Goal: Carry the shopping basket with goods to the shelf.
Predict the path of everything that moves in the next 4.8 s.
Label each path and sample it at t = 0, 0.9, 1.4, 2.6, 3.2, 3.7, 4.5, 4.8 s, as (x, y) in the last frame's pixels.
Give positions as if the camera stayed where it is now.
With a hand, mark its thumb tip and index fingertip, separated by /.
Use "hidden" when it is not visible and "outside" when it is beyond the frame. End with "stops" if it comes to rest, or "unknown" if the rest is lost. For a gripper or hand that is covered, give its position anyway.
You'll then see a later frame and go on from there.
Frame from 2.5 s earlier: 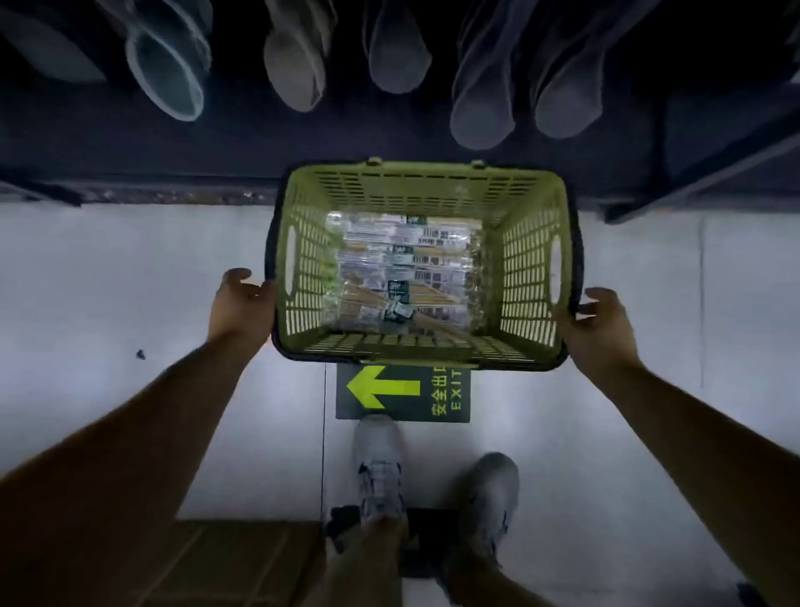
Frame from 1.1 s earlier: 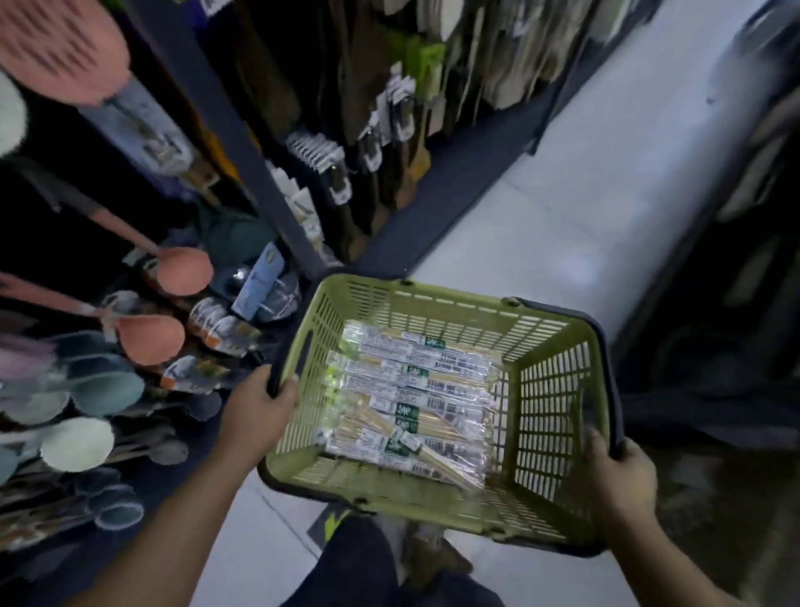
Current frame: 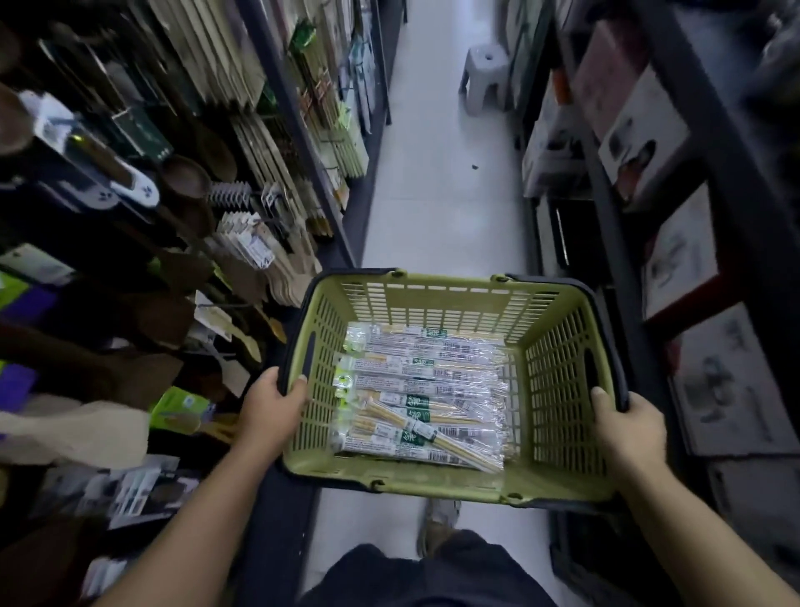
green shopping basket: (450, 386) (440, 162) (442, 81) outside outside outside (417, 21) (416, 59)
left hand: (300, 374)/(298, 380) (338, 119)/(339, 130) (362, 41)/(362, 45) outside outside outside (406, 16)/(411, 15) (408, 60)/(413, 60)
right hand: (600, 390)/(596, 409) (534, 118)/(534, 131) (522, 27)/(520, 40) outside outside outside outside (411, 17)/(417, 21)

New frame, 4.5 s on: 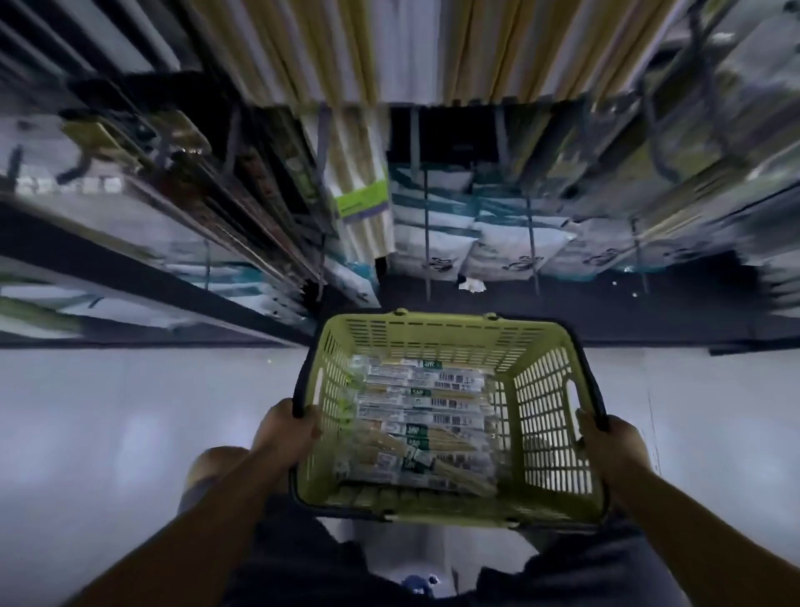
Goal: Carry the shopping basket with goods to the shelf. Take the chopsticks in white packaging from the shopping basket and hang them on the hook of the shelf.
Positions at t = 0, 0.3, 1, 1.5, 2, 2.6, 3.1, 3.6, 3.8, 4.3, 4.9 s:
green shopping basket: (448, 419) (436, 404) (419, 396) (421, 398) stops
bunch of white chopstick packs: hidden hidden hidden hidden (394, 379) (362, 386) (337, 384) (337, 381) (338, 384) (345, 399) (340, 394)
bunch of white chopstick packs: hidden hidden hidden hidden hidden hidden hidden (398, 371) (386, 373) (353, 394) hidden
left hand: (313, 407)/(314, 425) (330, 400)/(328, 412) (326, 388)/(323, 401) (328, 384)/(326, 395) (328, 382)/(327, 394) (358, 383)/(366, 384) (335, 377)/(340, 382) (341, 380)/(345, 385) (341, 383)/(346, 380) (346, 383)/(347, 374) (348, 387)/(345, 377)
right hand: (581, 412)/(579, 438) (525, 391)/(527, 408) (490, 389)/(512, 387) (394, 390)/(398, 373) (402, 388)/(398, 374) (360, 396)/(363, 390) (393, 388)/(397, 358) (393, 377)/(396, 364) (383, 380)/(389, 383) (351, 395)/(353, 387) (400, 371)/(400, 354)

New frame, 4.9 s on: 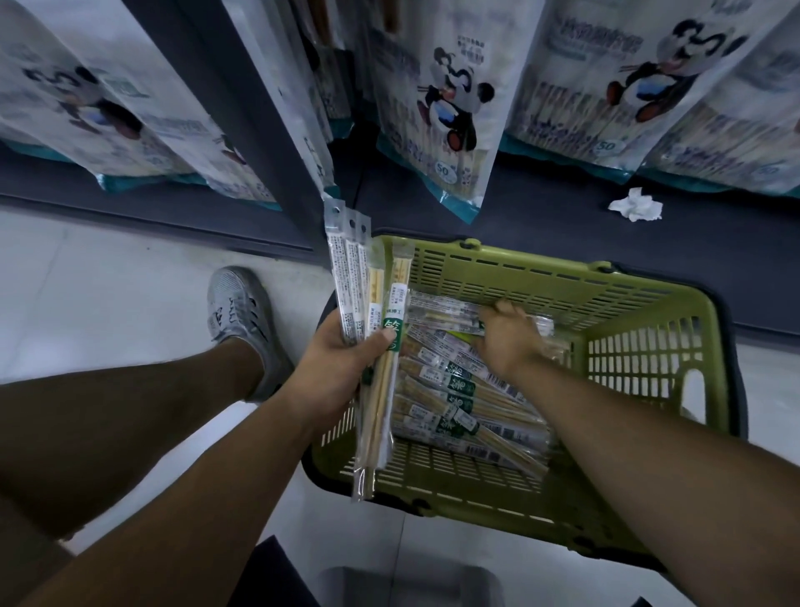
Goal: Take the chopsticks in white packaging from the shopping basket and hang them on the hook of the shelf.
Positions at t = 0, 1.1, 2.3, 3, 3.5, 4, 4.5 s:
left hand: (388, 332)/(386, 313) (397, 329)/(409, 315) unknown
right hand: (474, 337)/(478, 309) (450, 333)/(461, 328) unknown

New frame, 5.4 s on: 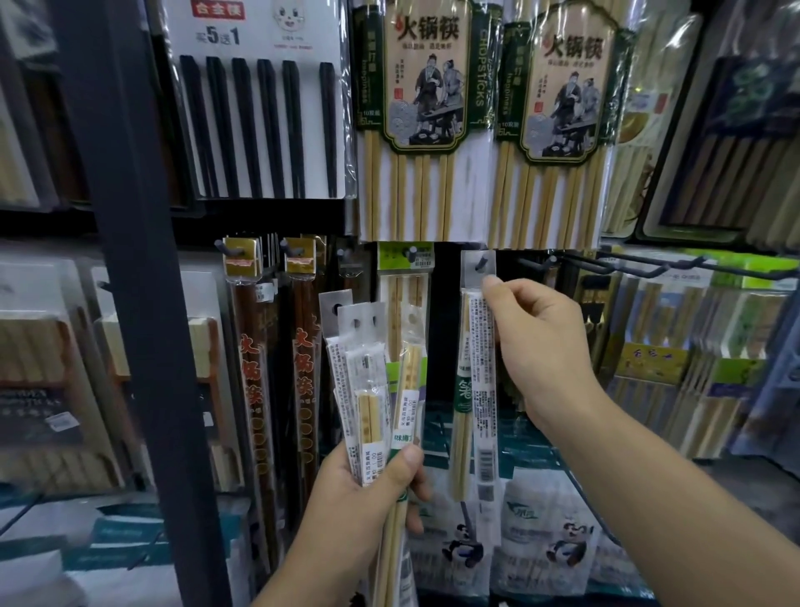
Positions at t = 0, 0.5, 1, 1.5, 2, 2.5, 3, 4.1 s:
bunch of white chopstick packs: (372, 444) (378, 442) (372, 442) (378, 439) (386, 436) (370, 429) (387, 429) (393, 435)
white chopstick pack: (482, 394) (461, 348) hidden hidden hidden hidden hidden hidden
white chopstick pack: (401, 444) (417, 448) (477, 409) (476, 402) (453, 380) hidden hidden hidden
white chopstick pack: hidden hidden hidden hidden (417, 461) (469, 410) (472, 407) hidden
white chopstick pack: hidden hidden hidden hidden hidden hidden (396, 454) (472, 412)
left hand: (418, 451)/(417, 445) (444, 454)/(431, 438) (413, 443)/(414, 448) (426, 451)/(421, 444) (457, 453)/(428, 423) (424, 433)/(411, 443) (408, 426)/(420, 424) (408, 422)/(428, 430)
right hand: (487, 274)/(478, 312) (441, 329)/(431, 357) (494, 268)/(478, 307) (487, 276)/(477, 314) (415, 342)/(409, 352) (493, 267)/(482, 301) (490, 266)/(485, 301) (488, 263)/(472, 305)

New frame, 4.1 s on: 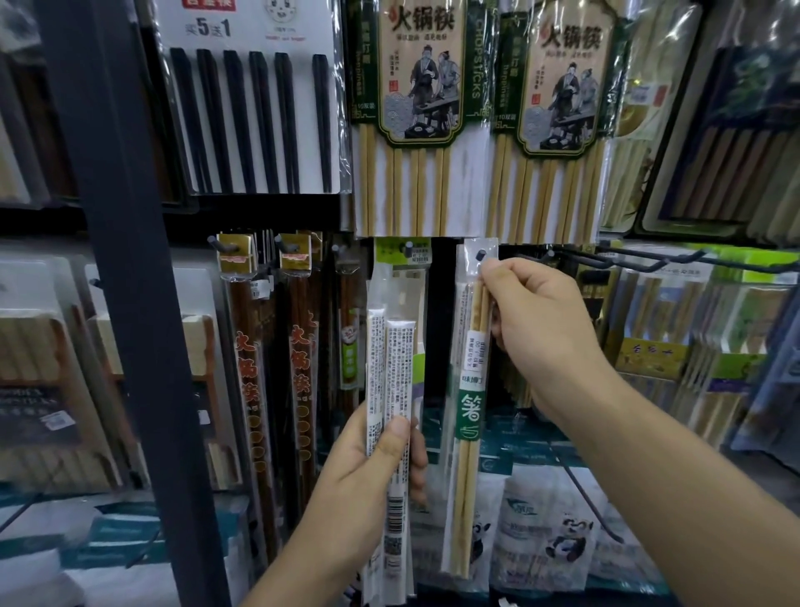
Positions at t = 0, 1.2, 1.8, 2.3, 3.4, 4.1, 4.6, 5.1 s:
bunch of white chopstick packs: (390, 432) (420, 409) (418, 404) (430, 410) hidden hidden hidden hidden
white chopstick pack: (398, 444) (455, 428) (474, 406) (476, 384) hidden hidden hidden hidden
white chopstick pack: hidden hidden (432, 422) (454, 428) (475, 392) hidden hidden hidden
white chopstick pack: hidden hidden hidden hidden (431, 411) (455, 404) (447, 368) (447, 368)
left hand: (405, 419)/(425, 426) (444, 409)/(467, 416) (429, 393)/(456, 403) (459, 390)/(480, 389) (461, 387)/(464, 412) (477, 386)/(479, 391) (460, 401)/(452, 416) outside
right hand: (485, 258)/(469, 300) (482, 288)/(469, 321) (482, 258)/(483, 307) (472, 297)/(459, 320) (500, 283)/(484, 313) (490, 259)/(489, 301) (498, 317)/(498, 345) outside

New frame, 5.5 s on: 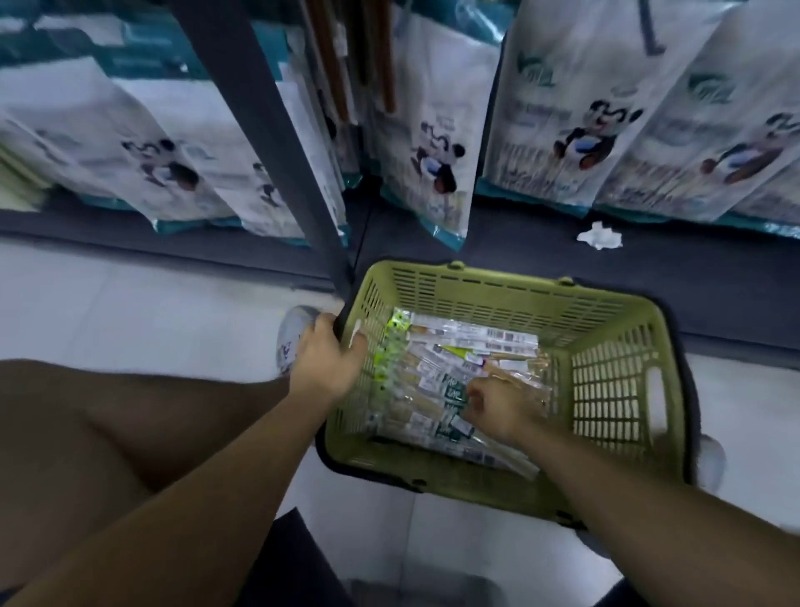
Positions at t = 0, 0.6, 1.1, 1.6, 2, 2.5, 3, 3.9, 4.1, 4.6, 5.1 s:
bunch of white chopstick packs: hidden (450, 400) (455, 386) (364, 350) (347, 352) (349, 354) (394, 344) (363, 360) stops
left hand: (361, 332)/(344, 332) (359, 341)/(351, 343) (354, 346)/(333, 320) (363, 321)/(371, 328) (350, 304)/(357, 316) (359, 322)/(361, 324) (385, 304)/(411, 309) (373, 324)/(370, 322) stops
right hand: (463, 411)/(466, 404) (445, 422)/(456, 389) (449, 393)/(451, 390) (401, 386)/(404, 387) (437, 425)/(444, 394) (442, 421)/(448, 403) (389, 348)/(411, 335) (446, 365)/(465, 324) (446, 379)/(462, 340) (467, 379)/(463, 364) (454, 386)/(464, 378)

